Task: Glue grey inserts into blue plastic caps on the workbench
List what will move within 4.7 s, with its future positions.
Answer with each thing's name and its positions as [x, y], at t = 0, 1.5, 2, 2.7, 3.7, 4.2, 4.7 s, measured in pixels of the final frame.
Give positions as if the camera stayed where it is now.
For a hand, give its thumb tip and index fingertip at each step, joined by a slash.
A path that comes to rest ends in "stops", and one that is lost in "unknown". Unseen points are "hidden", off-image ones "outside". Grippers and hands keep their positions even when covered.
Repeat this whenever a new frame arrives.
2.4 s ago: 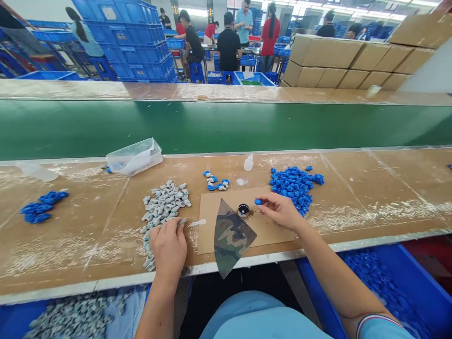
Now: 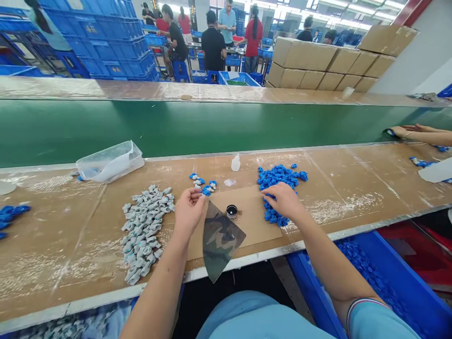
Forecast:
blue plastic cap: hidden [254, 196] [235, 207] [237, 204] [232, 225] [207, 189] hidden
small grey insert: hidden [172, 237] [201, 227] [224, 221] [228, 227] [202, 190] hidden
left hand: [205, 196]/[200, 192] [171, 239]/[171, 234] [198, 233]/[200, 226] [224, 225]/[220, 219] [230, 229]/[225, 222] [204, 190]/[201, 187] [176, 228]/[177, 221]
right hand: [262, 197]/[258, 195] [252, 201]/[250, 193] [239, 208]/[233, 206] [237, 207]/[233, 202] [232, 230]/[228, 226] [264, 198]/[264, 197] [263, 199]/[261, 199]

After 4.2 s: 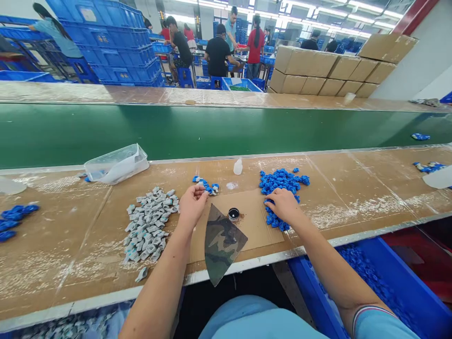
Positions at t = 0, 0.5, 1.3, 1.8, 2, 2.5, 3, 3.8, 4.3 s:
blue plastic cap: hidden hidden [241, 208] [237, 212] [241, 208] [234, 222] [235, 229] [215, 196] hidden
small grey insert: hidden hidden [172, 235] [191, 229] [211, 230] [228, 226] [231, 231] [211, 197] hidden
left hand: [207, 192]/[204, 189] [180, 229]/[180, 223] [171, 239]/[174, 232] [189, 236]/[189, 231] [209, 233]/[210, 227] [230, 230]/[227, 222] [232, 234]/[228, 224] [214, 200]/[210, 196] [181, 233]/[181, 225]
right hand: [266, 201]/[266, 199] [265, 202]/[263, 202] [245, 210]/[239, 207] [240, 213]/[235, 211] [240, 210]/[237, 206] [236, 223]/[233, 219] [237, 232]/[234, 229] [264, 196]/[263, 194] [262, 196]/[260, 194]

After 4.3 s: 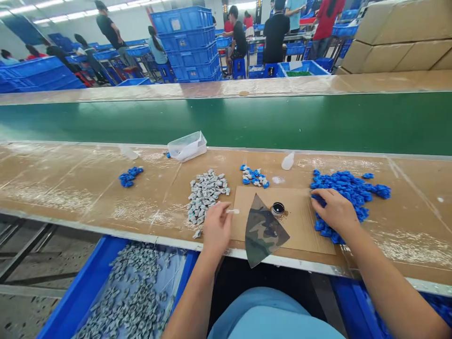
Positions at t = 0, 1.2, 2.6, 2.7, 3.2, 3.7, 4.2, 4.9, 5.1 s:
blue plastic cap: hidden [283, 206] [280, 224] [281, 225] [282, 226] [283, 227] stops
small grey insert: hidden [258, 220] [275, 225] [275, 226] [276, 228] stops
left hand: [231, 211]/[230, 204] [261, 223]/[259, 216] [279, 228]/[274, 216] [279, 229]/[274, 217] [281, 231]/[277, 217] [282, 230]/[276, 217] [276, 232]/[281, 234] [277, 233]/[282, 238] [279, 233]/[282, 239]
right hand: [314, 198]/[311, 194] [285, 208]/[279, 204] [283, 226]/[278, 222] [283, 228]/[279, 224] [285, 230]/[281, 225] [285, 231]/[282, 226] [283, 233]/[276, 226] stops

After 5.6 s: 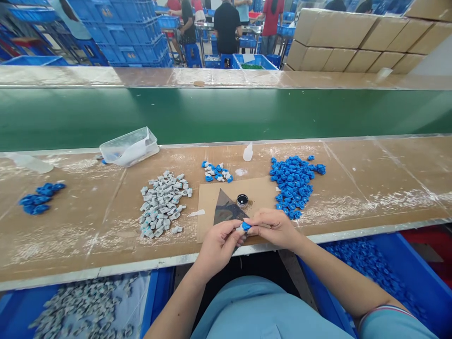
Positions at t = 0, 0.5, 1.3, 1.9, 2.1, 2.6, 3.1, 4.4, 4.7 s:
blue plastic cap: [246, 227] [245, 222] [224, 204] hidden hidden hidden hidden hidden hidden
small grey insert: [241, 229] [240, 226] [219, 207] hidden hidden hidden hidden hidden hidden
blue plastic cap: hidden hidden hidden [278, 190] [276, 191] [252, 196] [247, 196] [243, 217] [244, 215]
small grey insert: hidden hidden hidden hidden [163, 224] [188, 226] [216, 220] [239, 219] [239, 218]
left hand: [242, 230]/[247, 233] [242, 225]/[244, 231] [222, 209]/[222, 209] [194, 190]/[192, 185] [170, 223]/[169, 219] [188, 229]/[189, 222] [218, 220]/[218, 216] [241, 221]/[236, 213] [240, 217]/[234, 209]
right hand: [249, 230]/[243, 224] [248, 227]/[242, 216] [273, 201]/[270, 196] [277, 191]/[272, 188] [276, 190]/[271, 188] [254, 199]/[250, 194] [248, 199]/[243, 195] [245, 222]/[242, 216] [252, 219]/[247, 212]

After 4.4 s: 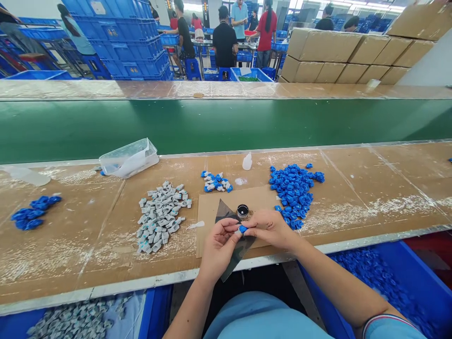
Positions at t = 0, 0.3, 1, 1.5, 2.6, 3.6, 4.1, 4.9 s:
blue plastic cap: [243, 229] [243, 227] [224, 209] [211, 198] stops
small grey insert: [239, 231] [240, 230] [219, 209] [206, 196] stops
blue plastic cap: hidden hidden [279, 203] [256, 204] [249, 206] [245, 228] [217, 188] hidden
small grey insert: hidden hidden hidden [183, 216] [236, 222] [241, 230] [213, 189] hidden
left hand: [241, 233]/[236, 224] [240, 229]/[234, 220] [198, 211]/[197, 203] [185, 218]/[186, 212] [236, 225]/[232, 222] [244, 232]/[239, 226] [216, 192]/[211, 188] [181, 230]/[182, 224]
right hand: [245, 234]/[242, 228] [252, 231]/[247, 223] [276, 204]/[273, 200] [257, 208]/[253, 203] [249, 209]/[246, 205] [246, 232]/[244, 227] [275, 190]/[270, 186] [268, 201]/[261, 199]

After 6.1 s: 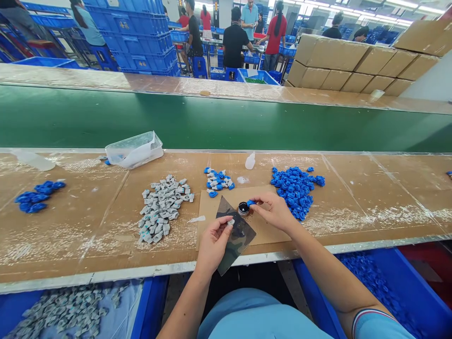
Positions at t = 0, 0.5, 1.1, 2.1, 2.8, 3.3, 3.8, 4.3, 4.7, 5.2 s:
blue plastic cap: [251, 202] [245, 216] [243, 224] hidden hidden hidden hidden hidden hidden hidden
small grey insert: [231, 221] [235, 222] [239, 227] hidden hidden hidden hidden hidden hidden hidden
blue plastic cap: hidden hidden hidden hidden [269, 203] [247, 207] [251, 204] [242, 220] [243, 225] [231, 207]
small grey insert: hidden hidden hidden hidden hidden [212, 219] [229, 221] [235, 224] [238, 228] [226, 210]
left hand: [233, 226]/[232, 219] [237, 227]/[231, 216] [242, 229]/[236, 220] [210, 210]/[211, 200] [175, 220]/[180, 214] [212, 220]/[213, 213] [234, 226]/[231, 217] [239, 226]/[233, 217] [241, 229]/[238, 220] [231, 210]/[224, 204]
right hand: [251, 206]/[249, 202] [248, 218]/[244, 213] [244, 228]/[241, 223] unknown

